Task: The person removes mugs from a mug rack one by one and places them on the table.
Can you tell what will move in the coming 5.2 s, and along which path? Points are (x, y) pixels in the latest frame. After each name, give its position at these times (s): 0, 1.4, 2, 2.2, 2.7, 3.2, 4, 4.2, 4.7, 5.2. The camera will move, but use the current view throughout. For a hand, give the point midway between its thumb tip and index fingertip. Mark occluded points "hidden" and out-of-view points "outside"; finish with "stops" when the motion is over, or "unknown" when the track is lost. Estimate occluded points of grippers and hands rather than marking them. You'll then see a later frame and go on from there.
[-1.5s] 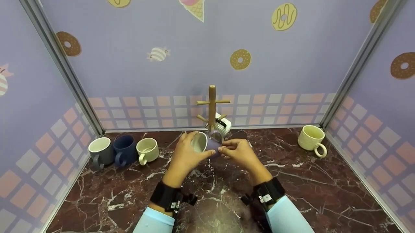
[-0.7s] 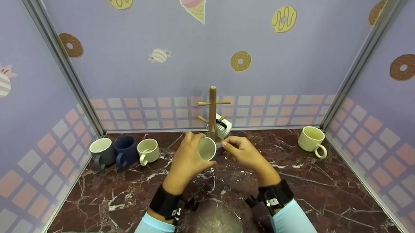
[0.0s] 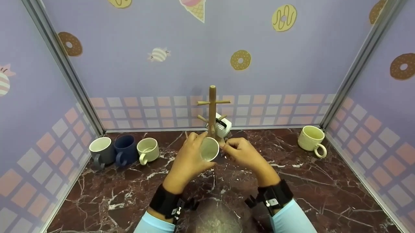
purple mug with white interior: (211, 150) (273, 131) (287, 139) stops
left hand: (209, 146) (239, 165) (250, 174) (250, 174) unknown
right hand: (222, 148) (282, 131) (295, 139) (295, 140) (295, 140) (291, 139) (290, 128) (279, 124) (255, 125) (245, 127)

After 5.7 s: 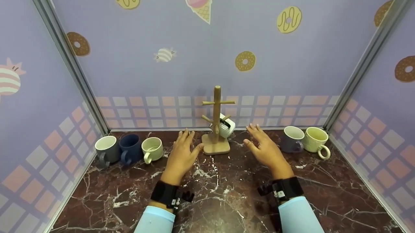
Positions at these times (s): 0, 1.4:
right hand: (243, 131) (232, 106)

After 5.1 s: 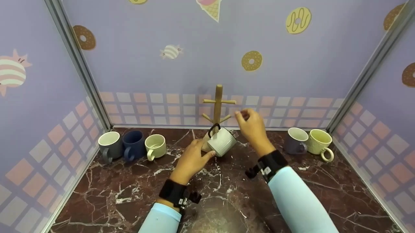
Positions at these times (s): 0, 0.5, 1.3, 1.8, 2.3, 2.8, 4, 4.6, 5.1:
white mug with black handle: (221, 141) (220, 141) (221, 142) (225, 153) (228, 157) (225, 151) (228, 133) (264, 133) (268, 139)
left hand: (209, 142) (214, 146) (205, 141) (212, 140) (223, 150) (220, 147) (215, 133) (231, 145) (241, 158)
right hand: (235, 110) (226, 130) (227, 130) (228, 138) (230, 145) (231, 138) (240, 137) (269, 136) (272, 142)

